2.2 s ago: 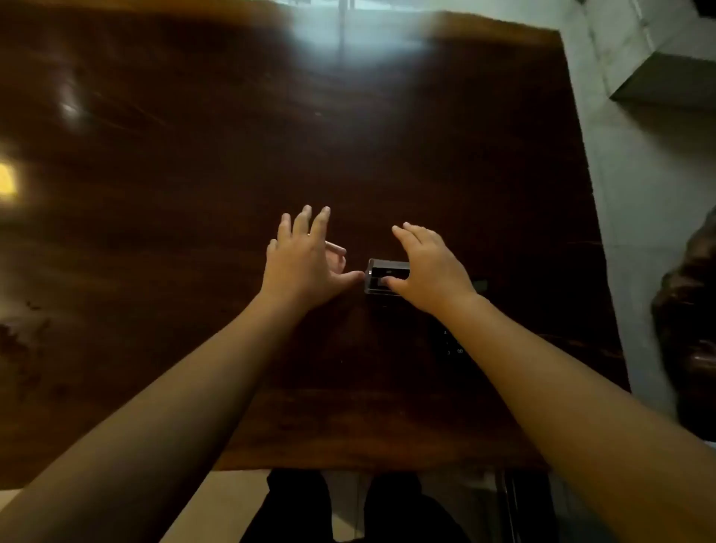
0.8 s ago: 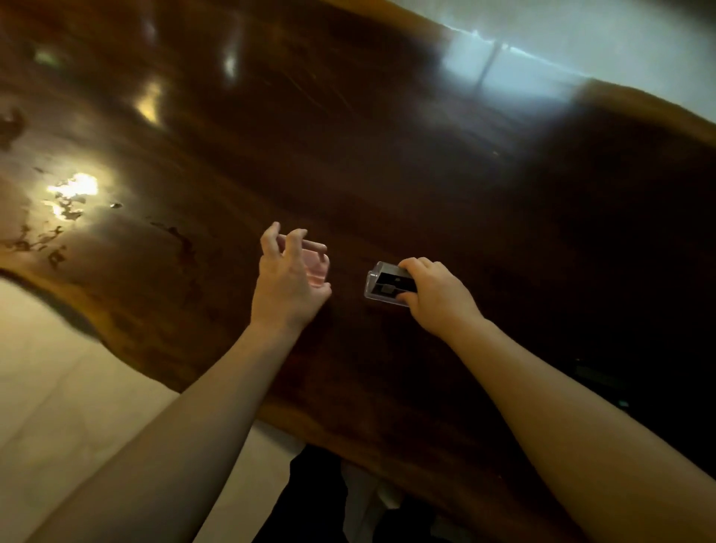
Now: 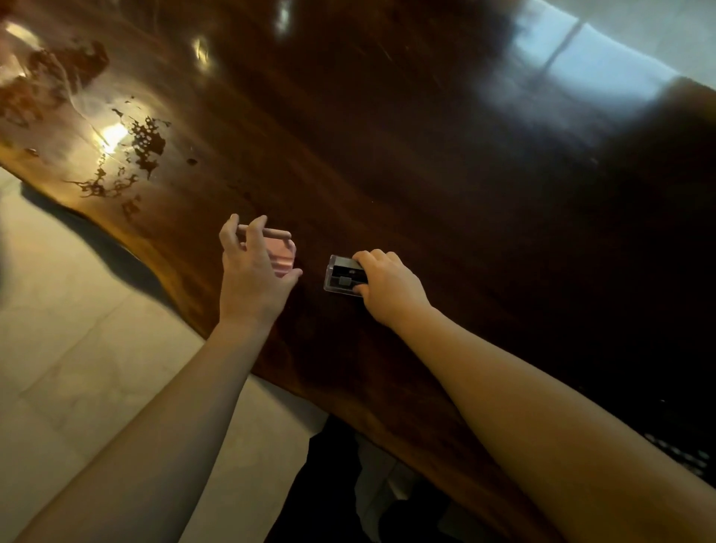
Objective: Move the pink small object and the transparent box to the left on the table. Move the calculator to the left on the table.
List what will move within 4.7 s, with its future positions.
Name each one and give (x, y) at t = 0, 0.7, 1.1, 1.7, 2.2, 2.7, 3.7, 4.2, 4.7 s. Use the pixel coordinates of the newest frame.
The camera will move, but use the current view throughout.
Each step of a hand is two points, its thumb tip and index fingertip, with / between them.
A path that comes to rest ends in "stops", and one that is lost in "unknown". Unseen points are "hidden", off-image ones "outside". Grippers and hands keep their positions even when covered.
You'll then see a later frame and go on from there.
black calculator: (678, 446) (678, 446) (678, 446) (678, 446) (679, 448) (648, 396) (426, 282) (423, 280) (424, 289)
left hand: (300, 272)/(263, 218) (363, 272)/(340, 217) (536, 363)/(525, 292) (625, 441)/(618, 361) (614, 437)/(610, 363) (538, 382)/(529, 316) (365, 353)/(339, 298) (375, 346)/(348, 291) (432, 331)/(416, 266)
right hand: (355, 285)/(353, 253) (415, 308)/(440, 255) (567, 364)/(617, 325) (633, 444)/outside (630, 448)/(710, 428) (597, 405)/(674, 375) (391, 307)/(437, 255) (390, 303)/(442, 256) (484, 330)/(521, 293)

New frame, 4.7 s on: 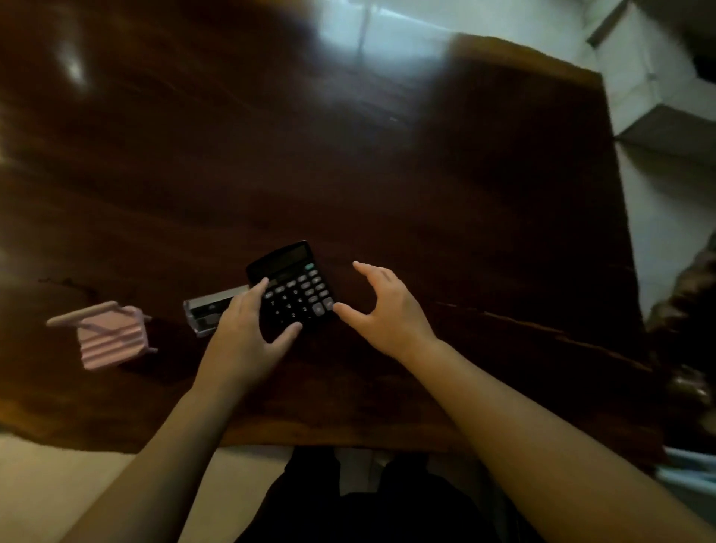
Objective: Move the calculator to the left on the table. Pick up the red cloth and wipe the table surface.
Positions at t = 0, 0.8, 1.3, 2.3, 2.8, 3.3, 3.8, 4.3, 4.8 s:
red cloth: hidden outside outside outside outside outside outside (615, 408) (559, 340)
left hand: (298, 326)/(262, 277) (654, 409)/(629, 323) outside outside outside outside outside (584, 385)/(588, 363) (542, 327)/(516, 307)
right hand: (337, 304)/(358, 259) (695, 464)/outside outside outside outside outside outside (679, 407)/(680, 409) (602, 332)/(597, 326)

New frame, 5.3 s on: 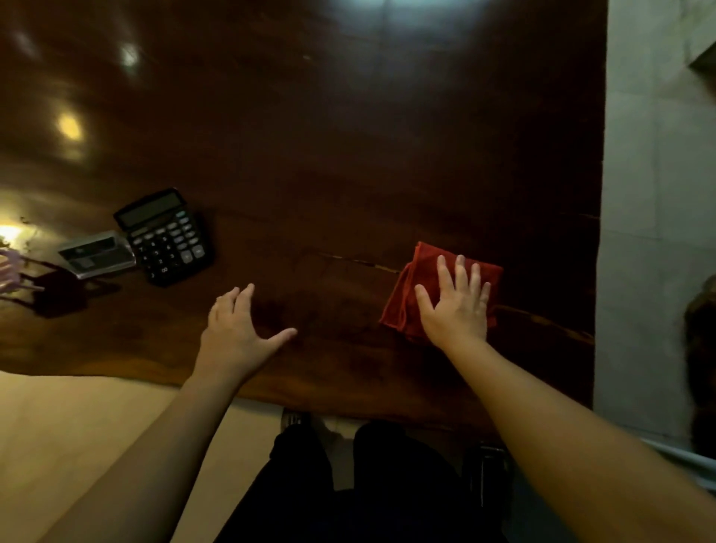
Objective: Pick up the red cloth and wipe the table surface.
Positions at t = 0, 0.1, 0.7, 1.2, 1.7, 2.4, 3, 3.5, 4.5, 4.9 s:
red cloth: (443, 293) (442, 292) (411, 284) (328, 271) (290, 291) (418, 353) (375, 273) (299, 284) (416, 299) (345, 263)
left hand: (295, 329)/(247, 285) (293, 340)/(240, 290) (280, 369)/(237, 289) (269, 375)/(235, 289) (252, 374)/(226, 289) (256, 371)/(229, 287) (256, 374)/(227, 287) (260, 385)/(227, 290) (258, 382)/(228, 295) (261, 379)/(224, 295)
right hand: (420, 286)/(445, 257) (418, 287)/(444, 258) (385, 282)/(414, 250) (301, 272)/(325, 235) (255, 303)/(273, 259) (387, 360)/(406, 312) (346, 272)/(373, 237) (265, 292)/(281, 249) (388, 305)/(412, 267) (317, 266)/(341, 228)

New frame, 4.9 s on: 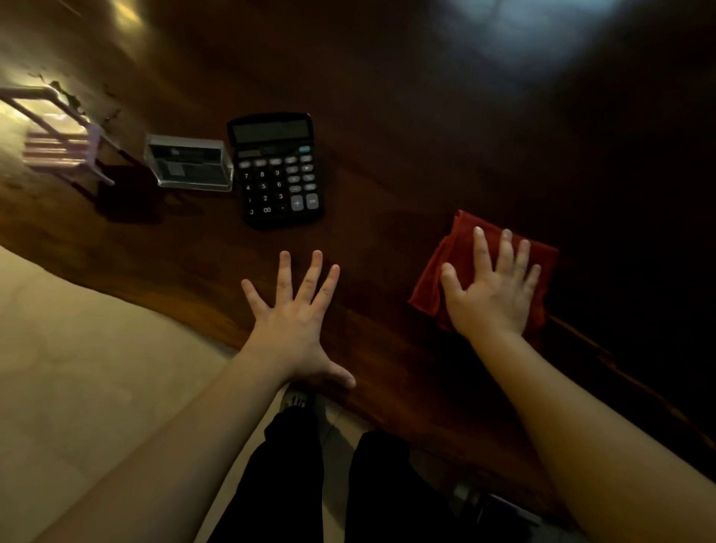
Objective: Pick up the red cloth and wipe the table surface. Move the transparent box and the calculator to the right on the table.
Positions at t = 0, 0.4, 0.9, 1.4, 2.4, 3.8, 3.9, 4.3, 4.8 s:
transparent box: (189, 163) (189, 163) (189, 163) (189, 163) (189, 163) (442, 193) (476, 203) (553, 233) (550, 247)
black calculator: (276, 169) (276, 169) (276, 169) (276, 169) (276, 169) (544, 220) (575, 235) (628, 280) (608, 280)
red cloth: (486, 274) (417, 282) (428, 368) (446, 384) hidden (444, 388) stops
left hand: (360, 384)/(332, 264) (359, 386)/(335, 264) (362, 385)/(334, 262) (354, 348)/(329, 257) (214, 162)/(171, 107) (469, 206)/(440, 166) (505, 220)/(477, 178) (584, 254)/(555, 210) (574, 267)/(552, 220)
right hand: (448, 266)/(485, 231) (377, 282)/(406, 236) (398, 388)/(416, 328) (425, 403)/(425, 337) (221, 200)/(249, 92) (485, 233)/(569, 178) (517, 246)/(607, 197) (570, 280)/(664, 246) (557, 283)/(642, 248)

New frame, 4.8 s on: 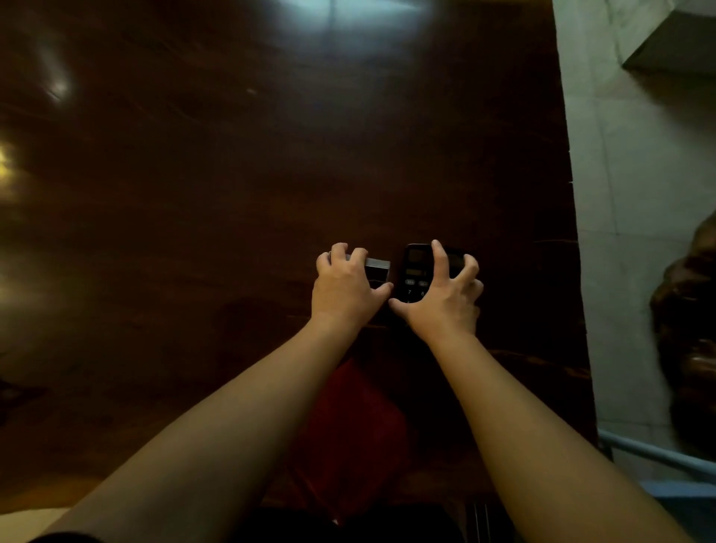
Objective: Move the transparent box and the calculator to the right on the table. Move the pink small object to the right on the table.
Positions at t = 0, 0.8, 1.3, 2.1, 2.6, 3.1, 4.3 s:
pink miniature chair: outside outside outside outside (93, 274) (260, 247) (267, 262)
left hand: (392, 285)/(363, 251) (144, 326)/(66, 287) outside outside (127, 288)/(35, 232) (287, 269)/(234, 204) (270, 319)/(218, 255)
right hand: (390, 300)/(436, 245) (260, 307)/(289, 254) (68, 380)/(77, 322) (69, 378)/(82, 320) (196, 334)/(225, 274) (313, 333)/(350, 284) (322, 362)/(354, 296)

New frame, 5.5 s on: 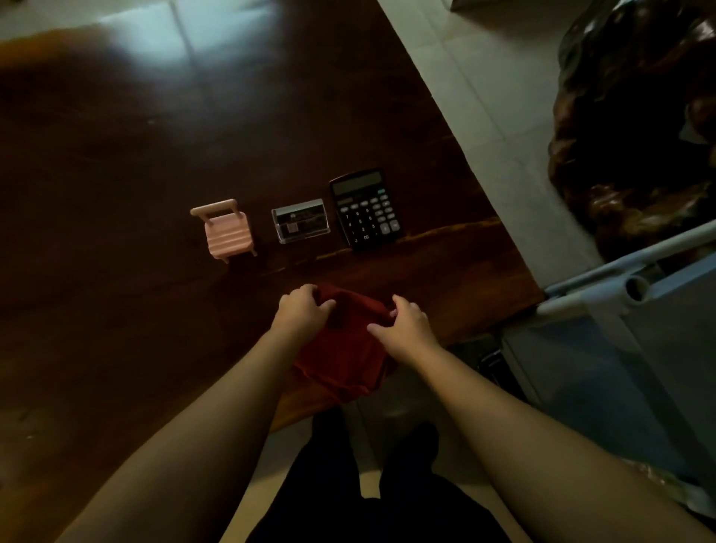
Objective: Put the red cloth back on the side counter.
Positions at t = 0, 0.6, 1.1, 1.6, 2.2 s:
red cloth: (343, 341) (340, 348) (435, 329) outside outside
left hand: (333, 298)/(316, 288) (320, 311)/(315, 296) (395, 260)/(411, 246) outside outside
right hand: (370, 323)/(394, 293) (373, 339)/(377, 333) (504, 338)/(509, 322) outside outside

